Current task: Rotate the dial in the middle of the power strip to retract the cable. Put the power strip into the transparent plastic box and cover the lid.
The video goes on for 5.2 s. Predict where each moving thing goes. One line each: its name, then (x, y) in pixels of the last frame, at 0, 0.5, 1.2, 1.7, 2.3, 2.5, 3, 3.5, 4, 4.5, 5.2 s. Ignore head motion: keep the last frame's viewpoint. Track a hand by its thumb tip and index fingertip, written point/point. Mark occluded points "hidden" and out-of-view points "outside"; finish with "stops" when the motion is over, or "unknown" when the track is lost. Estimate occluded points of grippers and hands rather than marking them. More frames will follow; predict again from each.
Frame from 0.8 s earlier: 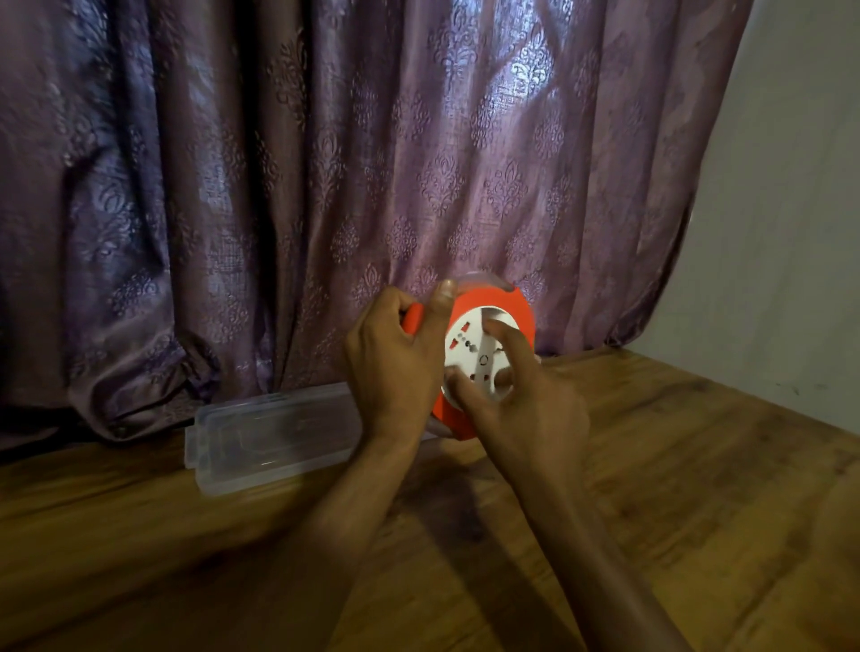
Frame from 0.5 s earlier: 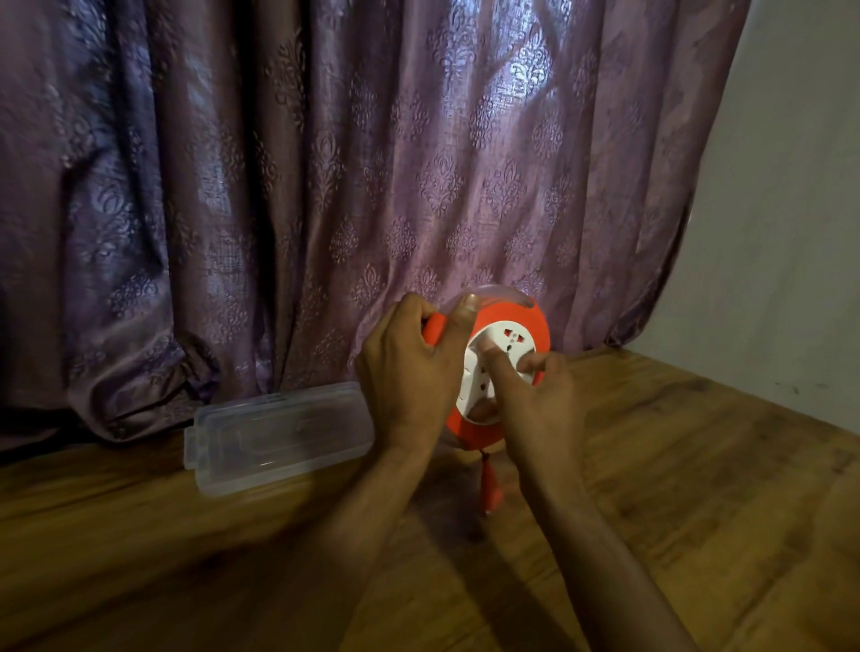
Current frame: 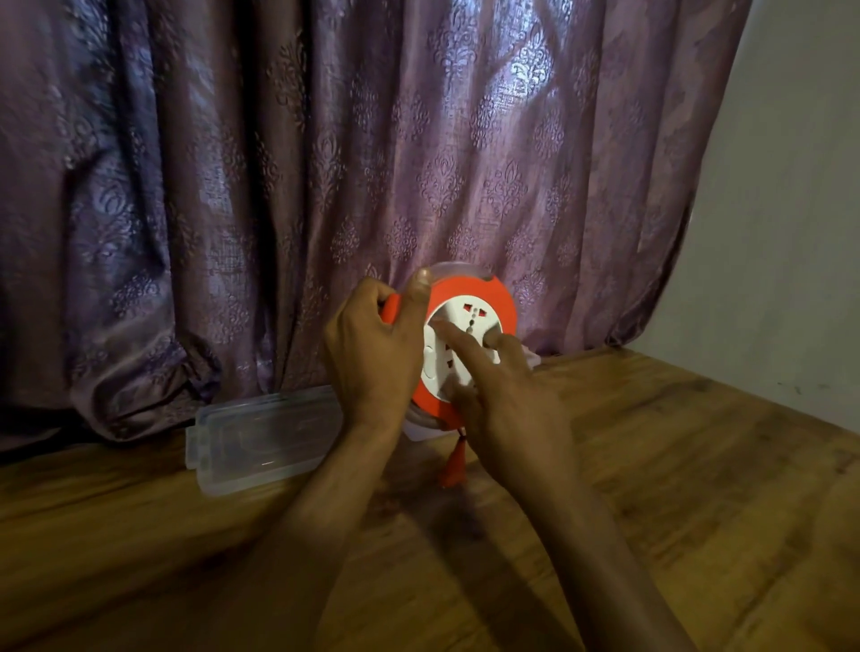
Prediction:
round orange and white power strip reel: (460, 344) (479, 352) (504, 329) (387, 341) (403, 499) (398, 502) (393, 512) (393, 512) (393, 512) (392, 509) (653, 281)
transparent plastic box with red handles: hidden hidden (472, 384) (472, 384) (472, 384) (472, 384) (467, 380) (520, 412) (680, 499) (636, 532) (636, 532)
left hand: (421, 269)/(396, 318) (457, 277)/(421, 321) (483, 311)/(445, 306) (343, 318)/(338, 343) (386, 438)/(376, 454) (381, 451)/(368, 460) (426, 380)/(423, 350) (433, 395)/(448, 384) (449, 409)/(459, 368) (385, 470)/(352, 458) (623, 229)/(597, 218)
right hand: (450, 378)/(439, 314) (452, 367)/(492, 308) (498, 349)/(530, 296) (543, 369)/(542, 351) (512, 405)/(507, 394) (510, 409)/(506, 398) (510, 392)/(501, 350) (539, 408)/(525, 386) (540, 455)/(540, 423) (451, 516)/(464, 490) (723, 290)/(775, 243)

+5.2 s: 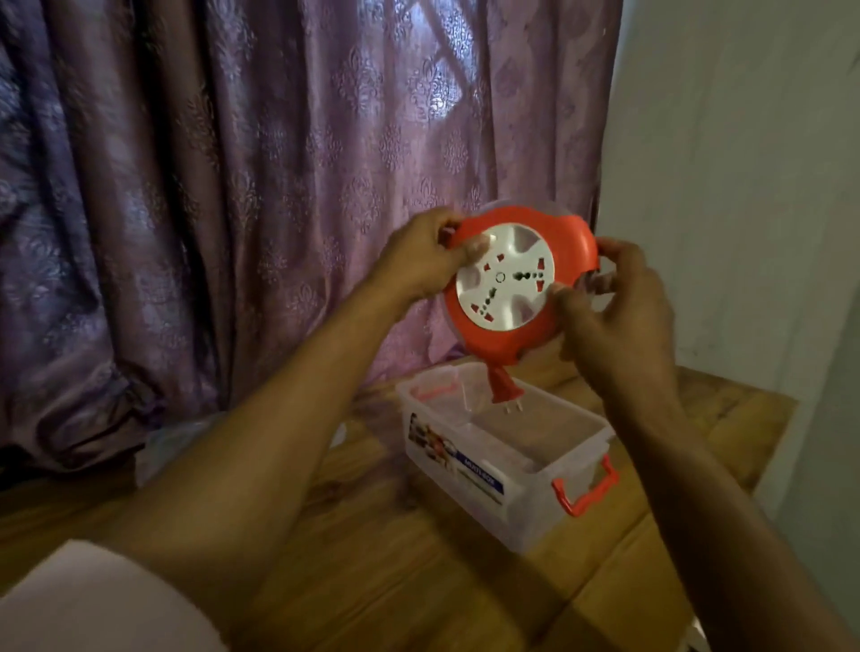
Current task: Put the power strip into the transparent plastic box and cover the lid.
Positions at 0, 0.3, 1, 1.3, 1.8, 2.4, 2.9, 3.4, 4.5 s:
round orange and white power strip reel: (505, 278) (484, 384) (491, 428) (483, 432) (488, 428) (488, 428) (488, 428) (488, 428) (446, 415)
transparent plastic box with red handles: (504, 460) (504, 460) (504, 460) (504, 460) (504, 460) (504, 460) (504, 460) (504, 460) (453, 468)
transparent plastic lid: (181, 444) (181, 444) (181, 444) (181, 444) (231, 443) (545, 267) (523, 407) (517, 420) (464, 407)
left hand: (489, 238)/(474, 229) (469, 353)/(459, 341) (459, 408)/(449, 406) (407, 371)/(408, 375) (303, 430)/(301, 411) (437, 221)/(441, 214) (442, 367)/(423, 397) (428, 386)/(384, 371) (398, 373)/(350, 372)
right hand: (551, 281)/(588, 241) (524, 375)/(542, 358) (518, 404)/(530, 383) (517, 411)/(536, 391) (515, 360)/(533, 345) (574, 312)/(555, 328) (565, 380)/(572, 394) (557, 387)/(554, 396) (497, 374)/(508, 387)

